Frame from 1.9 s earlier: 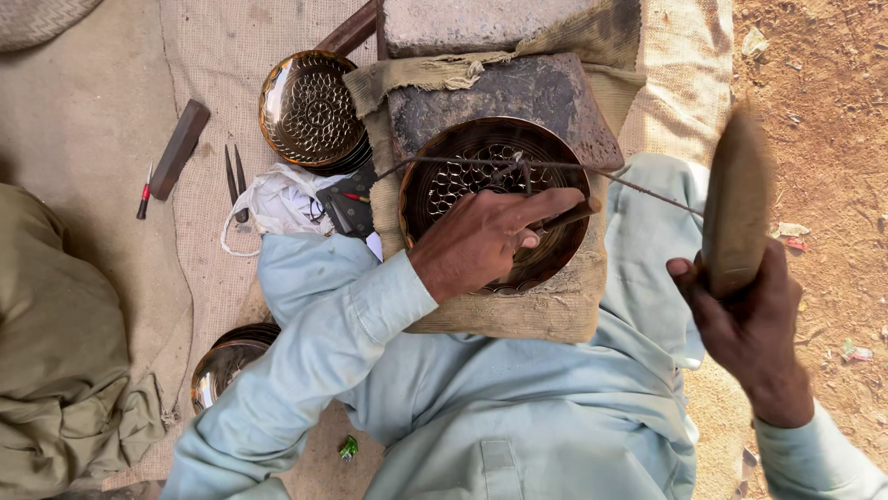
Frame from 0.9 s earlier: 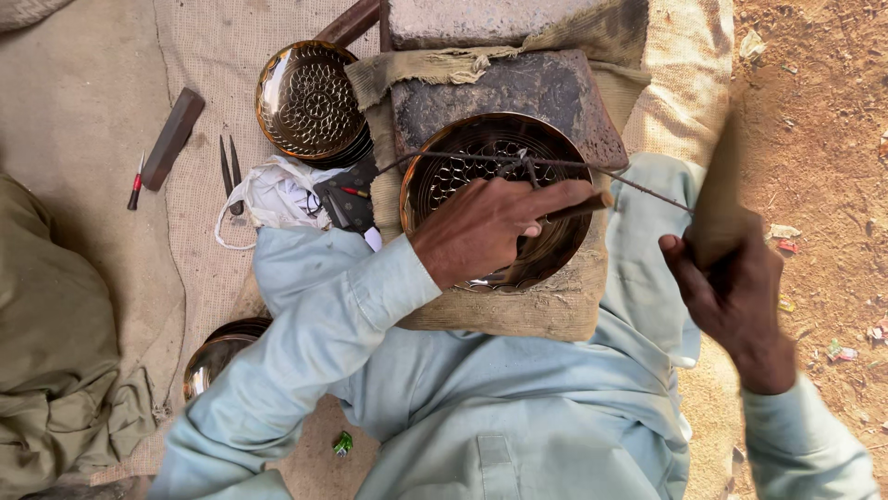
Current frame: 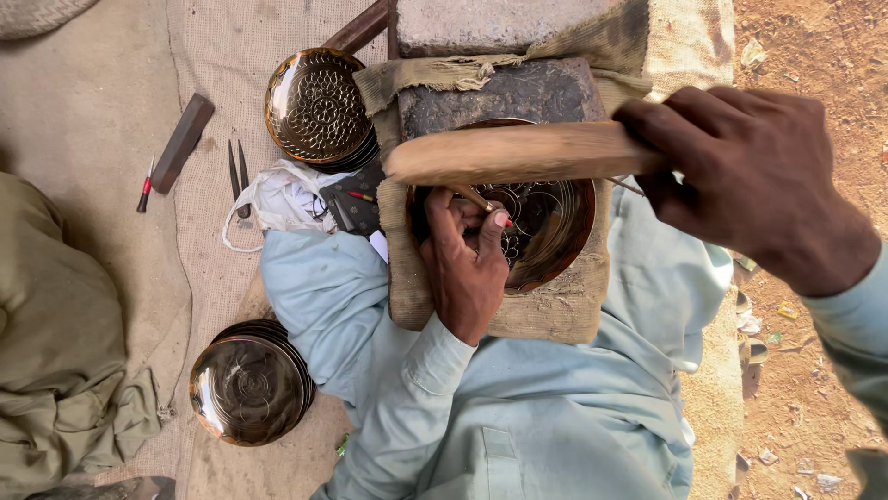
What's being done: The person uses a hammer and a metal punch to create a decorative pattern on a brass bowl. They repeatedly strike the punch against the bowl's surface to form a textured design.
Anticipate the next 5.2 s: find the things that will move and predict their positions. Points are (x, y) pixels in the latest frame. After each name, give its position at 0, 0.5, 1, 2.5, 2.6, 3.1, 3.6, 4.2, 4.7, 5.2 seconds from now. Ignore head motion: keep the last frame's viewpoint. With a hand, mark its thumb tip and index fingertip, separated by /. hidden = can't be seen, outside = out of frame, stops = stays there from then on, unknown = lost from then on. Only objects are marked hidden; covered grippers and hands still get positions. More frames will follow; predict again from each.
wooden mallet stick: (534, 151) (534, 147) (629, 141) (710, 203) (658, 195) (566, 142) (581, 130) (627, 205) (639, 268) (554, 168)
wooden-handled punch with red tip: (480, 201) (496, 200) (546, 195) (571, 212) (560, 203) (498, 196) (437, 165) (533, 224) (552, 243) (491, 207)
left hand: (504, 208)/(465, 180) (509, 210)/(482, 165) (527, 221)/(547, 165) (530, 228)/(589, 184) (533, 223)/(583, 176) (501, 219)/(492, 163) (464, 178)/(430, 131) (501, 249)/(544, 196) (508, 268)/(571, 228) (485, 245)/(482, 190)
right hand: (649, 149)/(630, 111) (634, 152)/(620, 101) (669, 209)/(689, 154) (665, 243)/(701, 217) (657, 246)/(702, 200) (657, 168)/(653, 107) (587, 213)/(603, 191) (619, 263)/(643, 230) (632, 304)/(660, 284) (638, 211)/(642, 161)

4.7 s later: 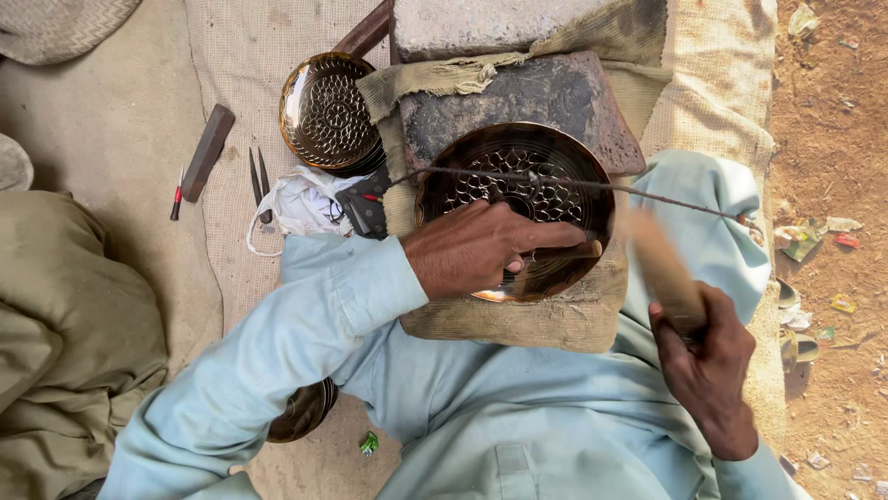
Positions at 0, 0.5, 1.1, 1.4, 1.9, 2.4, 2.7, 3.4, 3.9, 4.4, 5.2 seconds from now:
wooden mallet stick: (663, 271) (569, 167) (475, 161) (479, 166) (520, 183) (515, 196) (454, 122) (603, 195) (716, 272) (751, 279) (719, 212)
wooden-handled punch with red tip: (563, 251) (499, 213) (451, 243) (462, 235) (476, 242) (476, 248) (462, 241) (521, 227) (569, 254) (578, 255) (554, 231)
left hand: (517, 277)/(584, 236) (494, 252)/(489, 197) (488, 253)/(438, 227) (488, 257)/(452, 216) (492, 260)/(454, 208) (496, 256)/(459, 227) (496, 252)/(456, 230) (517, 256)/(519, 197) (535, 268)/(591, 229) (535, 266)/(605, 234) (527, 255)/(565, 203)
right hand: (654, 310)/(685, 288) (661, 214)/(666, 158) (599, 174)/(578, 118) (617, 184)/(616, 145) (633, 182)/(618, 146) (632, 194)/(614, 157) (600, 178)/(587, 117) (713, 236)/(713, 203) (680, 302)/(719, 286) (681, 308)/(715, 305) (684, 271)/(720, 247)

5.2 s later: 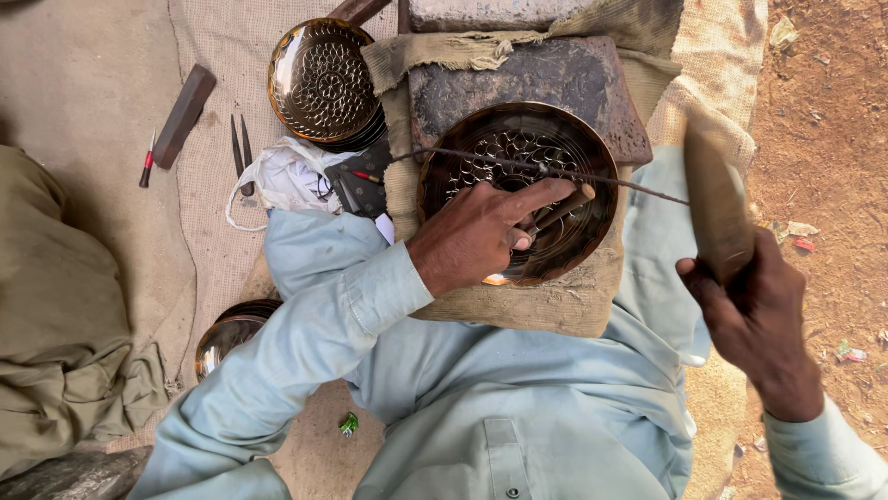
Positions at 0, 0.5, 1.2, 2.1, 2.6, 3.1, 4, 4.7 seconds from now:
wooden mallet stick: (717, 201) (663, 246) (723, 193) (497, 158) (524, 152) (609, 148) (667, 180) (632, 179)
wooden-handled punch with red tip: (558, 214) (563, 226) (557, 212) (452, 219) (473, 210) (515, 192) (537, 182) (558, 187)
left hand: (529, 238)/(571, 185) (527, 247)/(579, 202) (520, 236)/(572, 184) (482, 225)/(433, 201) (494, 225)/(458, 186) (509, 229)/(511, 164) (525, 214)/(543, 141) (530, 213)/(569, 155)
right hand: (680, 259)/(715, 236) (660, 300)/(693, 268) (679, 249)/(719, 214) (589, 180)/(564, 92) (633, 156)/(607, 102) (676, 205)/(689, 148) (671, 253)/(717, 206) (675, 242)/(699, 195)

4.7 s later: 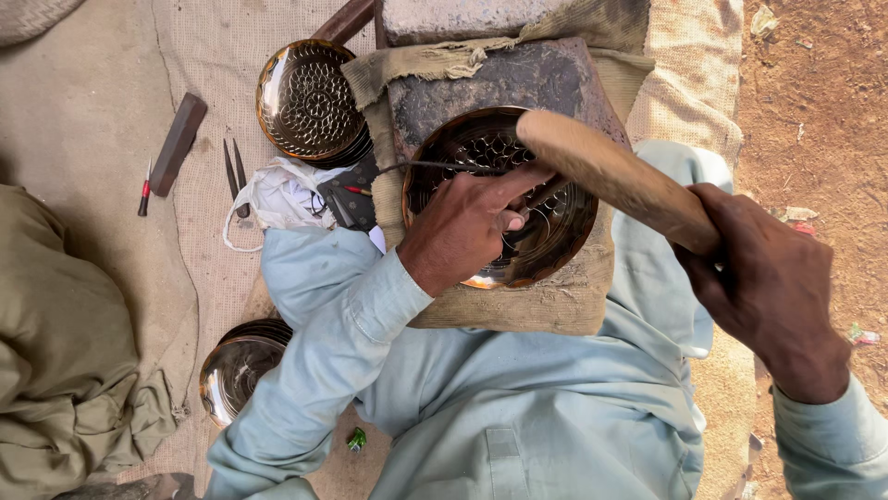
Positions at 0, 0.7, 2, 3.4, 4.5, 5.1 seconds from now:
wooden mallet stick: (620, 181) (639, 179) (531, 138) (688, 313) (558, 148) (523, 158)
wooden-handled punch with red tip: (545, 193) (546, 194) (500, 193) (569, 256) (485, 214) (479, 219)
left hand: (521, 220)/(553, 162) (524, 219)/(559, 161) (506, 220)/(489, 164) (518, 242)/(606, 239) (492, 235)/(473, 184) (498, 235)/(460, 187)
right hand: (668, 241)/(687, 192) (670, 240)/(700, 188) (639, 175)/(634, 104) (652, 328)/(701, 300) (701, 147)/(677, 102) (654, 147)/(630, 94)

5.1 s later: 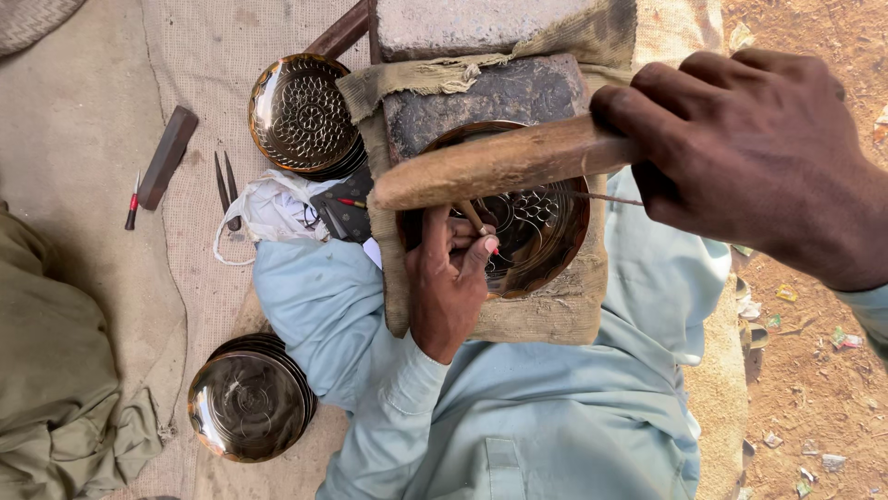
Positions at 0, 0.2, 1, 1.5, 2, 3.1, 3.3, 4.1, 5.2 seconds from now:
wooden mallet stick: (516, 161) (494, 101) (655, 201) (644, 301) (661, 222) (523, 160) (516, 151) (579, 157) (652, 268)
wooden-handled punch with red tip: (475, 221) (470, 214) (535, 211) (563, 264) (530, 208) (465, 232) (465, 222) (493, 212) (562, 243)
left hand: (493, 236)/(456, 191) (496, 230)/(459, 190) (523, 234)/(542, 176) (521, 260)/(591, 250) (507, 240)/(536, 173) (485, 238)/(444, 203) (491, 234)/(445, 197) (501, 237)/(478, 176) (528, 248)/(588, 208)
right hand: (640, 148)/(616, 99) (652, 152)/(644, 104) (681, 246)/(703, 201) (650, 330)/(683, 296) (685, 263)/(715, 242) (656, 156)/(601, 92) (639, 150)/(598, 81) (703, 179)/(685, 125) (663, 305)/(682, 282)

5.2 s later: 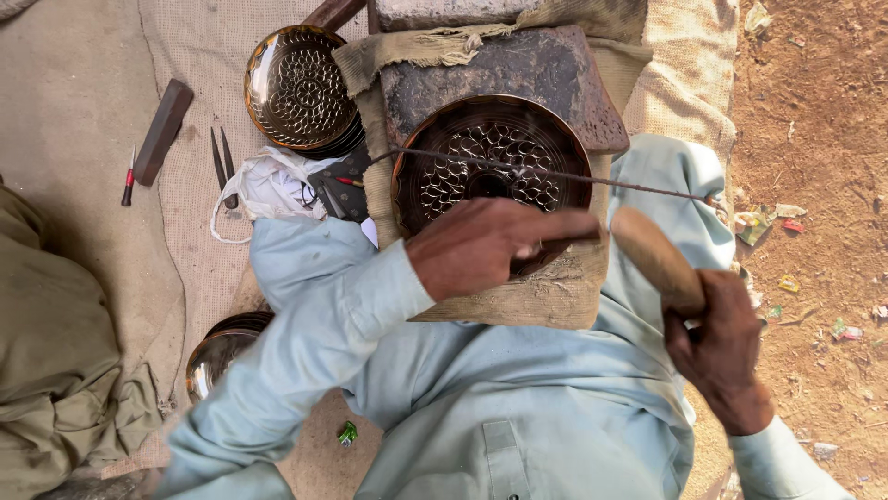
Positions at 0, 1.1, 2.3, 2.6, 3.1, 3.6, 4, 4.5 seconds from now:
wooden mallet stick: (659, 261) (526, 145) (634, 103) (714, 183) (694, 222) (607, 73) (488, 160) (619, 102)
wooden-handled punch with red tip: (569, 236) (474, 213) (477, 175) (576, 203) (579, 208) (509, 174) (496, 206) (529, 170)
left hand: (533, 240)/(598, 201) (497, 225)/(451, 183) (499, 208)/(473, 150) (546, 224)/(604, 165) (534, 210)/(617, 181) (515, 204)/(501, 145) (506, 203)/(477, 200) (525, 199)/(524, 155)
right hand: (668, 299)/(689, 277) (656, 121)/(609, 73) (719, 149)/(725, 91) (720, 238)/(749, 213) (728, 244)/(765, 228) (748, 121)/(742, 84) (654, 129)/(622, 75) (759, 157)/(757, 114)

